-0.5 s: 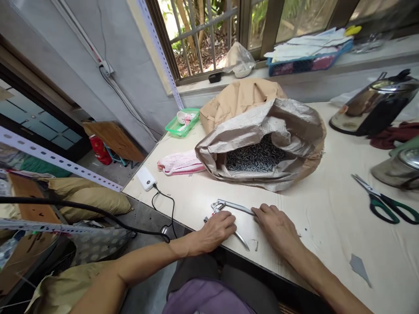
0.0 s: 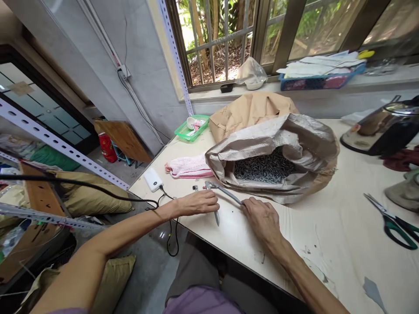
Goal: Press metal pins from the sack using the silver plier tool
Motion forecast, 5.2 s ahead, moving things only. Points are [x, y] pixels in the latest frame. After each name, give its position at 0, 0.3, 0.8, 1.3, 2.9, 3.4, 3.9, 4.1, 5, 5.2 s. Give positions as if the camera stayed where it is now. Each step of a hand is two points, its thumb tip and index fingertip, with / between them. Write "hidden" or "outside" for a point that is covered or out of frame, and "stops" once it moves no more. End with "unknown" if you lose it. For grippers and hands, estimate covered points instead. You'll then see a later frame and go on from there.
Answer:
silver plier press tool: [216, 197] [221, 202] [256, 232] [249, 231] stops
small handful of metal pins: hidden hidden hidden hidden hidden hidden [202, 185] [207, 188] [223, 268] [223, 266]
left hand: [213, 207]/[213, 212] [220, 209]/[218, 211] [258, 252]/[260, 252] [174, 190]/[176, 193] [196, 184]/[202, 183] [192, 187]/[198, 185] [190, 178]/[193, 177] [184, 180]/[186, 182] [205, 250]/[210, 251] [205, 243]/[213, 238]
right hand: [245, 204]/[244, 208] [251, 208]/[250, 211] [294, 240]/[287, 238] [226, 189]/[218, 186] [226, 178]/[224, 173] unknown

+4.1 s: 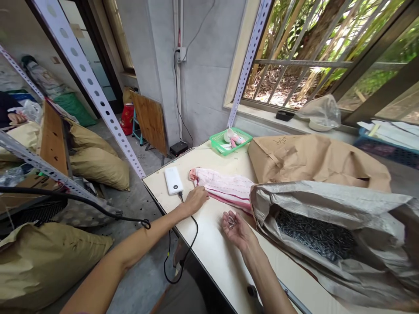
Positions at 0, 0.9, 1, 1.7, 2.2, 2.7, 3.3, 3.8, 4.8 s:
silver plier press tool: [278, 295] [278, 295] [278, 295] [278, 295] [278, 295] [274, 313] [259, 296] [257, 295] [256, 302]
small handful of metal pins: [232, 220] outside outside hidden hidden hidden hidden hidden hidden
left hand: [205, 197]/[206, 199] [202, 287]/[207, 291] [204, 279]/[214, 276] [282, 247]/[286, 252] [275, 229]/[280, 234] [265, 268]/[262, 270] [241, 288]/[235, 288] [237, 289]/[230, 290] [237, 296]/[230, 296]
right hand: [230, 210]/[230, 212] outside/[221, 299] [222, 304]/[218, 291] [337, 274]/[318, 258] [303, 245]/[297, 235] outside [272, 313]/[265, 311] [267, 313]/[259, 303] outside/[270, 286]

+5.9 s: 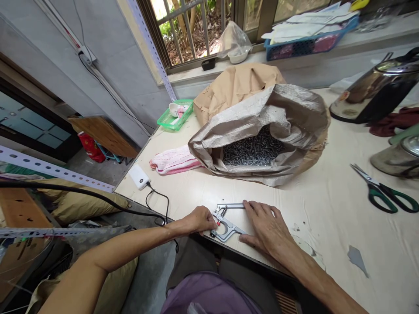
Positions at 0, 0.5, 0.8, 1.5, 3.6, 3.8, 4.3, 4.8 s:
left hand: [217, 228]/[213, 231] [218, 226]/[210, 230] [227, 231]/[225, 211] [240, 230]/[233, 222] [230, 167]/[234, 167] [228, 164]/[232, 164] [223, 162]/[231, 161] [226, 159]/[231, 158]
right hand: [240, 228]/[240, 202] [240, 226]/[239, 204] [241, 227]/[236, 206] [250, 222]/[246, 224] [265, 208]/[262, 214] stops

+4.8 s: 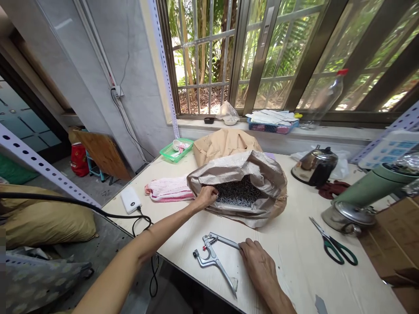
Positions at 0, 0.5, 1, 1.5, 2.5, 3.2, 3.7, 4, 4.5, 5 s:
silver plier press tool: [217, 255] [214, 253] [213, 253] [212, 252] [210, 253] [210, 257] stops
left hand: [215, 195]/[219, 195] [199, 249]/[197, 251] [198, 255]/[194, 258] [194, 280]/[198, 286] [197, 260]/[191, 266] [198, 267]/[192, 271] [197, 267]/[191, 272] [198, 267]/[191, 270] [198, 267]/[192, 271] [201, 260]/[189, 270]
right hand: [246, 246]/[242, 253] [241, 240]/[237, 247] [219, 265]/[217, 256] [227, 231]/[223, 237] [228, 267]/[217, 256] [228, 275]/[218, 258] [225, 269]/[216, 260] [216, 273]/[221, 236] [218, 264]/[219, 231] [219, 261]/[220, 236]

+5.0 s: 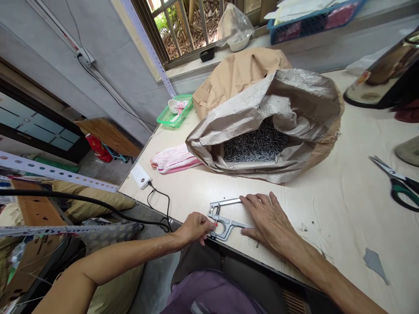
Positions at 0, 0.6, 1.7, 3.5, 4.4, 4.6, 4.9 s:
left hand: [219, 224]/[208, 233] [237, 244]/[233, 203] [225, 207]/[224, 193] [236, 159]/[235, 162] [216, 224]/[216, 226] [216, 227]/[216, 228] [214, 228]/[214, 230]
right hand: [240, 222]/[238, 198] [242, 221]/[239, 199] [240, 227]/[242, 204] [249, 235]/[244, 236] [252, 239]/[238, 230] [251, 239]/[239, 231] [249, 236]/[238, 230]

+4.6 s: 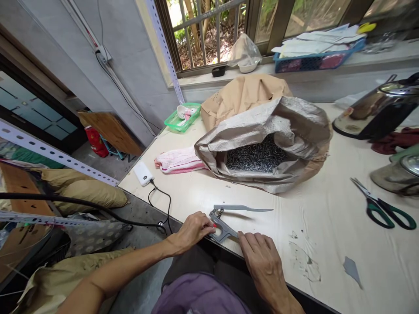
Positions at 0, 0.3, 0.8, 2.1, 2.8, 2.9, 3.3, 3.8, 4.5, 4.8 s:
silver plier press tool: [228, 226] [227, 226] [227, 225] [228, 225] [235, 226] [236, 225] [237, 224] [227, 224] [240, 225] [246, 226]
left hand: [214, 229]/[213, 230] [211, 230]/[211, 232] [213, 231]/[208, 232] [216, 221]/[213, 217] [242, 232]/[232, 221] [244, 230]/[232, 223] [242, 229]/[234, 221] [204, 211]/[204, 213] [224, 198]/[224, 202] [235, 173]/[235, 177]
right hand: [247, 242]/[236, 234] [245, 239]/[235, 233] [240, 233]/[238, 238] [237, 228]/[232, 207] [242, 223]/[241, 222] [241, 222]/[244, 227] [241, 223]/[242, 222] [241, 233]/[240, 234] unknown

